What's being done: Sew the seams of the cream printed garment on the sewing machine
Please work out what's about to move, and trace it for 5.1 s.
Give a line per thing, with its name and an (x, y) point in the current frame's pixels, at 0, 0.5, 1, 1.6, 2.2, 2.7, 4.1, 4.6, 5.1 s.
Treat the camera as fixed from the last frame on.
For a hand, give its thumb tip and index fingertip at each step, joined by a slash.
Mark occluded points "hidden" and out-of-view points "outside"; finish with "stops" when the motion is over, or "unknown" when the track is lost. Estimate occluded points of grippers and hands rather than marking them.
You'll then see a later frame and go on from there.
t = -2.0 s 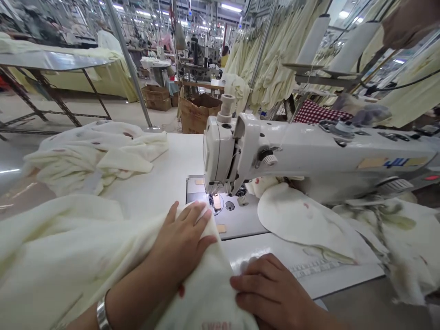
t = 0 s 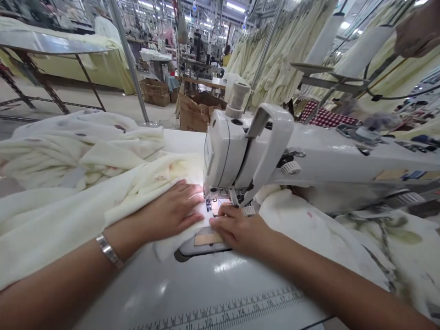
cream printed garment: (113, 206) (91, 249) outside outside hidden outside (74, 327) outside outside
left hand: (202, 216)/(198, 214) (210, 277)/(212, 248) (119, 263)/(131, 260) (192, 281)/(196, 281) outside unknown
right hand: (219, 223)/(213, 224) (218, 275)/(203, 272) outside (199, 329)/(230, 325) unknown

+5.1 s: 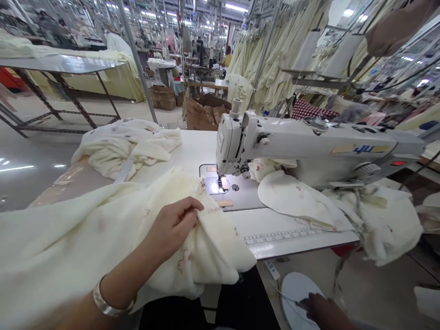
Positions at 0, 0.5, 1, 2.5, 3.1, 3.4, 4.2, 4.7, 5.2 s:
cream printed garment: (144, 234) (155, 233) (155, 234) (142, 232) (143, 232) (144, 231) (143, 232) (140, 235) (137, 237)
pointed metal awl with brown handle: (302, 304) (250, 227) (240, 215) hidden (266, 208) (268, 207) (275, 206) (272, 209) (269, 213)
left hand: (197, 211)/(201, 214) (218, 227)/(209, 214) (215, 220)/(209, 213) (247, 265)/(232, 274) (219, 244)/(208, 254) (244, 274)/(224, 236) (222, 232)/(218, 246) (247, 258)/(232, 245) (233, 258)/(235, 266)
right hand: (302, 314)/(304, 312) (251, 229)/(242, 222) (242, 216)/(236, 213) (251, 233)/(240, 240) (258, 210)/(256, 222) (241, 226)/(235, 236) (268, 208)/(268, 219) (242, 228)/(231, 230) (267, 217)/(256, 231)

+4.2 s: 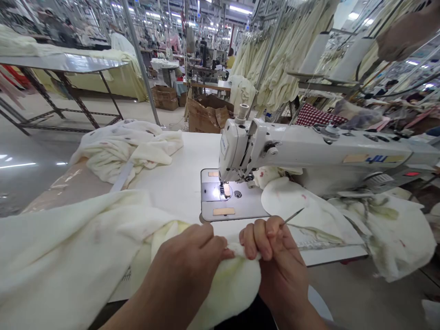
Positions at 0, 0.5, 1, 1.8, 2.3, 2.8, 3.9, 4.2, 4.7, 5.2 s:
cream printed garment: (137, 252) (134, 254) (131, 256) (137, 254) (133, 254) hidden (145, 258) (145, 259) (139, 259) (133, 266)
pointed metal awl with brown handle: (283, 224) (281, 229) (278, 235) (274, 266) (270, 255) (299, 249) (269, 329) (271, 255) (252, 239) (243, 227)
left hand: (224, 249)/(220, 264) (250, 279)/(234, 262) (235, 276)/(237, 285) (221, 269)/(230, 270) (230, 274)/(235, 274) unknown
right hand: (276, 226)/(275, 238) (248, 249)/(235, 252) (276, 239)/(264, 255) (263, 277)/(252, 298) (250, 257)/(239, 272) (272, 259)/(262, 267) (255, 290)/(252, 301) (253, 257)/(248, 244) (229, 250)/(240, 235) (236, 241)/(235, 227)

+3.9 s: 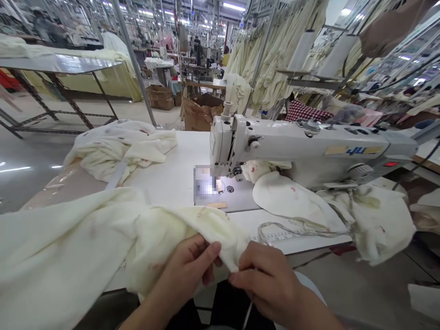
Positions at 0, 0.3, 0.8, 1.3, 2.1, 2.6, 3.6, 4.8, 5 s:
cream printed garment: (137, 247) (137, 248) (131, 248) (126, 254) (123, 253) (126, 249) (127, 251) (126, 252) (117, 254)
pointed metal awl with brown handle: (250, 304) (255, 241) (239, 228) (230, 216) (229, 230) (230, 232) (230, 236) (240, 242) hidden
left hand: (223, 244)/(220, 265) (227, 247)/(224, 256) (205, 243)/(197, 264) (205, 236)/(203, 252) (210, 236)/(204, 251) (209, 236)/(204, 252) (209, 239)/(207, 251) (210, 247)/(208, 259) (211, 255)/(204, 249)
right hand: (240, 272)/(236, 282) (239, 243)/(234, 232) (216, 238)/(228, 225) (223, 229)/(223, 217) (239, 225)/(225, 230) (235, 227)/(227, 236) (226, 233)/(222, 240) (229, 242)/(231, 252) (220, 253)/(222, 263)

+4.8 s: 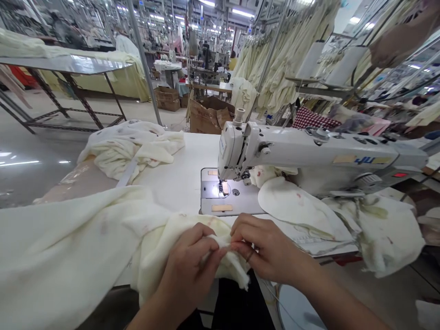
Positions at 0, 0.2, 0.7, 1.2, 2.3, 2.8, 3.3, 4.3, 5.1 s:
cream printed garment: (141, 247) (134, 249) (108, 252) (79, 256) (140, 252) (150, 244) (149, 247) (161, 255) (169, 256)
pointed metal awl with brown handle: (249, 245) hidden hidden hidden (247, 247) hidden hidden (319, 240) (319, 240)
left hand: (219, 248)/(217, 260) (220, 255)/(213, 249) unknown
right hand: (237, 244)/(240, 254) (230, 254)/(232, 264) unknown

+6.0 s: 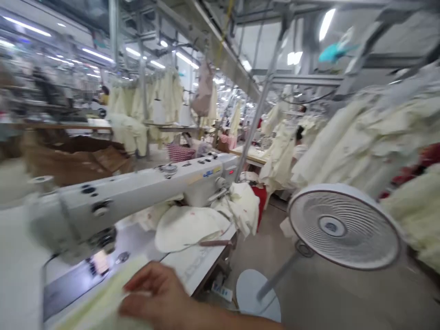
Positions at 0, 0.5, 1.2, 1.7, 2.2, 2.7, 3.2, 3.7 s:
cream printed garment: (103, 303) hidden hidden hidden outside outside outside outside
right hand: (108, 322)/(127, 290) (117, 312)/(110, 307) (80, 254)/(88, 270) outside outside outside (122, 324)/outside outside

